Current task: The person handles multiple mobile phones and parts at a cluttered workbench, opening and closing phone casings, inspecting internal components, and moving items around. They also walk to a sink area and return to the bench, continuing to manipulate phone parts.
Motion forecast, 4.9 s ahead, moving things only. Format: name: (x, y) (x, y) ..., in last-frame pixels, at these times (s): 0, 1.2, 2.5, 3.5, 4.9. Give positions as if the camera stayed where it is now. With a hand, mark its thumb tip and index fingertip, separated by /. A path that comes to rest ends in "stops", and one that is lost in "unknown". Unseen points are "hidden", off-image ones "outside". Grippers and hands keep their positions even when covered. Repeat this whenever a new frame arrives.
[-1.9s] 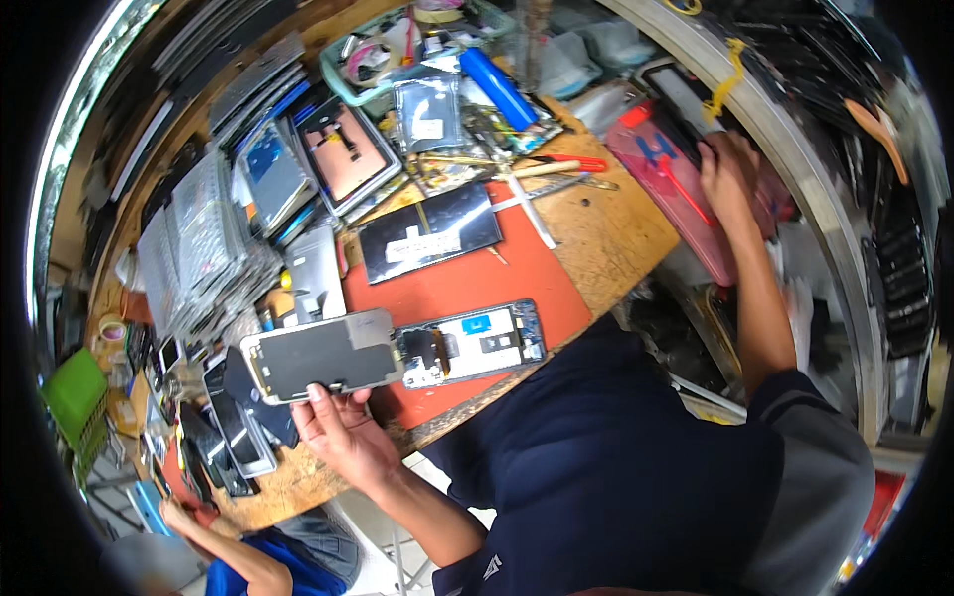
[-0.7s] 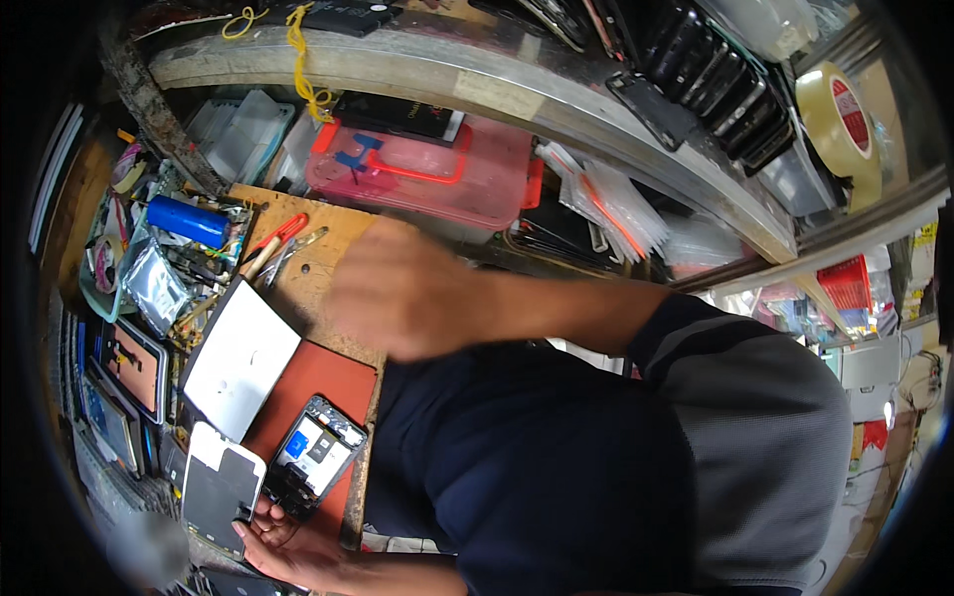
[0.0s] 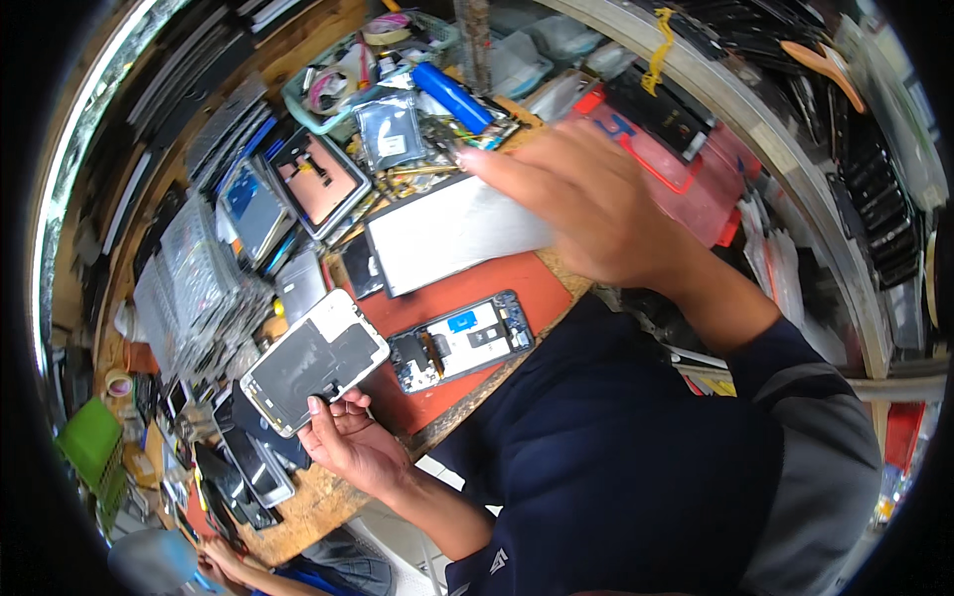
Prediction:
phone display panel with dark backing: (315, 362) (450, 222) (404, 349) (351, 474) (353, 487)
shallow black box with white lining: (455, 232) (452, 237) (395, 347) (348, 471) (350, 487)
opened blue phone frame with silver interior: (461, 341) (461, 341) hidden (459, 347) (444, 305)
left hand: (307, 405)/(314, 400) (353, 394)/(375, 387) (371, 395)/(358, 379) (332, 506)/(331, 497) (342, 515)/(332, 508)
right hand: (526, 204)/(482, 179) (497, 263)/(458, 180) (458, 326)/(420, 286) (505, 348)/(449, 312) (488, 313)/(450, 283)

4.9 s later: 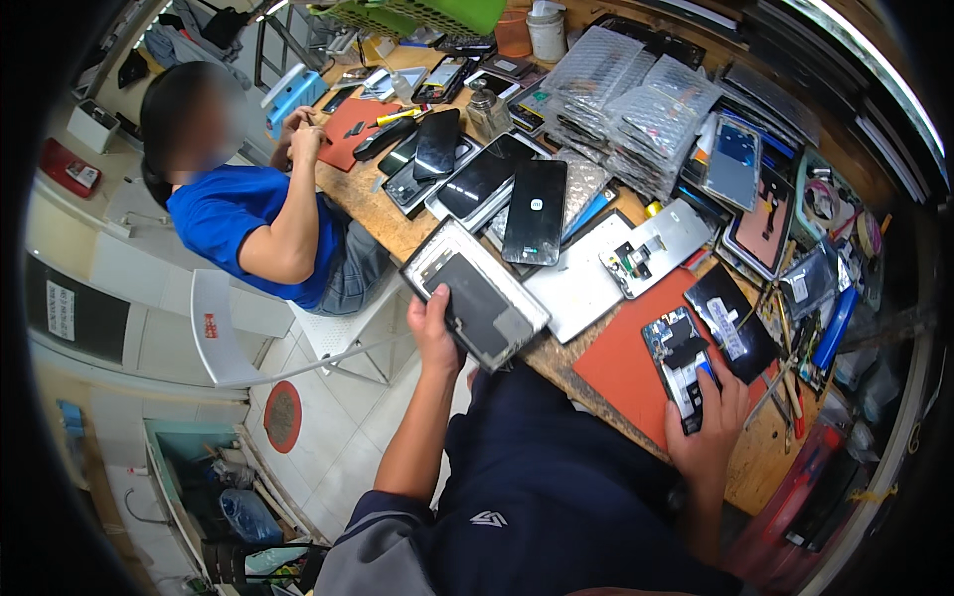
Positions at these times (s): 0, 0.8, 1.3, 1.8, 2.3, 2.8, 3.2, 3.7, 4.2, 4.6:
phone display panel with dark backing: (475, 297) (222, 169) (60, 394) (137, 486) (146, 514) (150, 529) (149, 562) hidden (156, 570) (195, 572)
shallow black box with white lining: (475, 294) (231, 170) (64, 393) (140, 485) (149, 514) (152, 529) (151, 563) hidden (158, 570) (197, 571)
opened blue phone frame with silver interior: (681, 368) (699, 383) hidden hidden hidden hidden hidden hidden hidden hidden
left hand: (441, 288)/(443, 274) (249, 214)/(267, 204) (100, 403)/(106, 391) (162, 492)/(167, 488) (179, 530)/(186, 528) (176, 538)/(181, 538) (181, 578)/(182, 579) unknown
right hand: (680, 409)/(705, 373) (691, 423)/(718, 378) (476, 312)/(488, 308) (166, 459)/(174, 463) (158, 500)/(158, 492) (161, 519)/(158, 522) (160, 549)/(159, 561) unknown

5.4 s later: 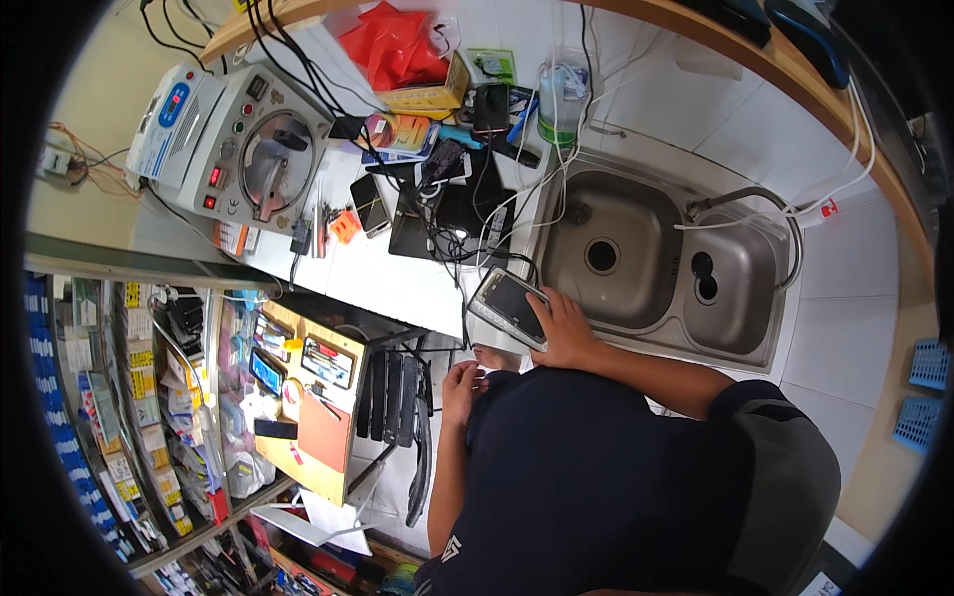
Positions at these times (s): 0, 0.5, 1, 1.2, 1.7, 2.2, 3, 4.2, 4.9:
phone display panel with dark backing: (513, 305) (489, 280) (348, 251) (361, 185) (412, 138) (408, 131) (408, 131) hidden hidden
shallow black box with white lining: (513, 308) (488, 283) (348, 255) (362, 188) (412, 141) (409, 134) (409, 134) hidden hidden
left hand: (471, 365)/(477, 363) (477, 309)/(484, 303) (341, 273)/(347, 270) (358, 204)/(365, 201) (413, 152)/(408, 152) (401, 235)/(402, 234) (476, 456)/(481, 453) (566, 510)/(565, 503) (445, 568)/(448, 566)
right hand: (534, 349)/(531, 293) (510, 333)/(513, 272) (557, 307)/(562, 271) (570, 313)/(573, 286) (576, 315)/(584, 289) (554, 305)/(558, 282) (507, 401)/(496, 390) (497, 535)/(489, 532) (371, 531)/(369, 525)

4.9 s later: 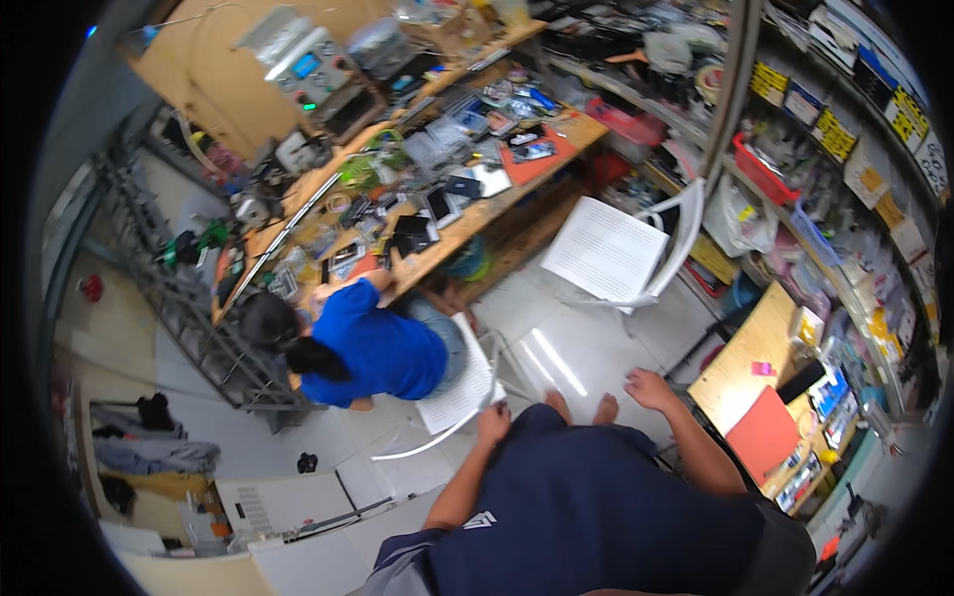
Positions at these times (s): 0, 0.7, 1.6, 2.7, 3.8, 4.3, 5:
left hand: (504, 411)/(501, 407) (480, 372)/(483, 377) (499, 342)/(502, 350) (588, 258)/(588, 263) (562, 212)/(560, 210) (472, 126)/(483, 134) (473, 138)/(482, 145)
right hand: (621, 387)/(624, 378) (690, 276)/(711, 264) (630, 227)/(638, 226) (596, 233)/(596, 236) (581, 227)/(574, 229) (525, 135)/(522, 129) (530, 125)/(518, 125)

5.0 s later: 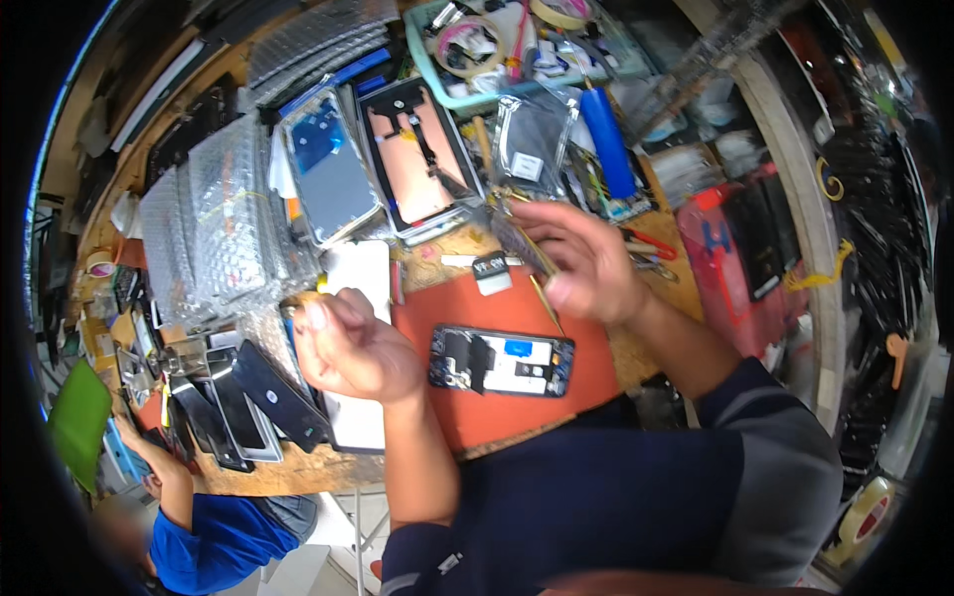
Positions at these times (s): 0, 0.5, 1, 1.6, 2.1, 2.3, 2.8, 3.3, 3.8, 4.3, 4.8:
green phone with white labels and rubber band: (522, 241) (515, 234) (519, 224) (510, 200) (504, 242) stops
black phone with exposed circuit board: (280, 396) (280, 396) (280, 396) (280, 396) (280, 396) (280, 396) (255, 363) (249, 388) (253, 351) (270, 366) (260, 355)
left hand: (312, 301)/(347, 332) (423, 219)/(433, 207) (466, 220)/(444, 199) (539, 230)/(442, 167) (450, 337)/(429, 319) (367, 431)/(354, 426) (288, 357)/(222, 358) (254, 375)/(211, 366) (280, 348)/(215, 350) (237, 383)/(214, 384) (289, 350)/(217, 355)
right hand: (558, 279)/(515, 214) (567, 202)/(484, 222) (569, 201)/(495, 214) (549, 249)/(531, 193) (525, 268)/(507, 219) (522, 260)/(515, 218) (532, 233)/(530, 220) (528, 242)/(529, 234) (527, 245)/(527, 234) (526, 257)/(525, 247) (525, 251)/(527, 242)

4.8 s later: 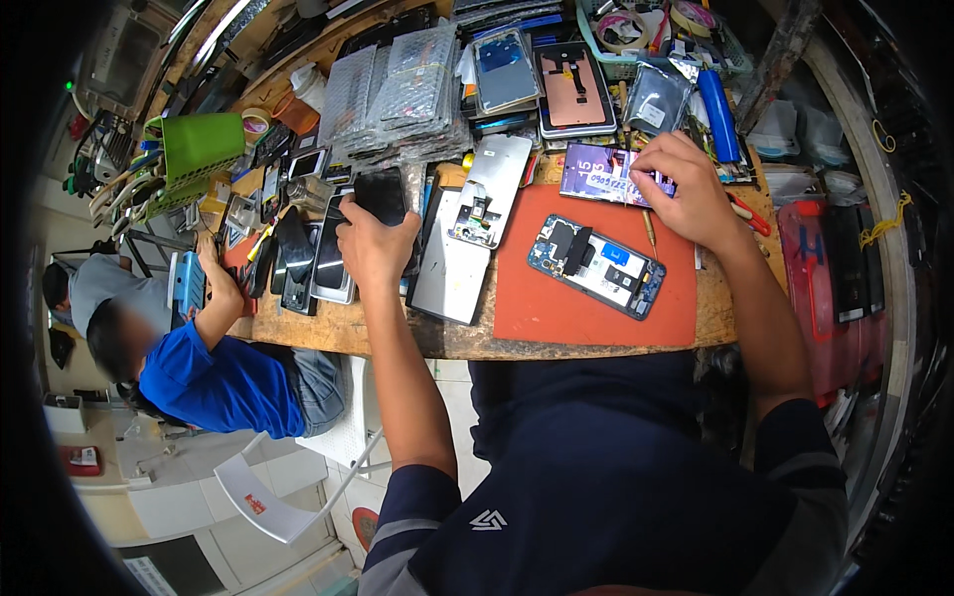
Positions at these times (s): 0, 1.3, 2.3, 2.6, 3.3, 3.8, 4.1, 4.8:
black phone with exposed circuit board: (383, 213) (535, 129) (512, 134) (558, 142) (585, 159) (590, 169) stops
black phone battery: hidden (570, 154) (653, 113) (660, 115) (675, 123) stops
left hand: (412, 216)/(345, 198) (518, 144)/(569, 106) (476, 104)/(498, 98) (545, 117)/(534, 98) (590, 143)/(578, 124) (599, 150)/(586, 129) (594, 148)/(590, 125) (595, 153)/(588, 122)
right hand: (641, 178)/(643, 171) (567, 208)/(597, 127) (645, 136)/(671, 111) (648, 126)/(668, 113) (612, 147)/(611, 139) (610, 156)/(618, 157) (621, 148)/(611, 149) (614, 157)/(621, 158)

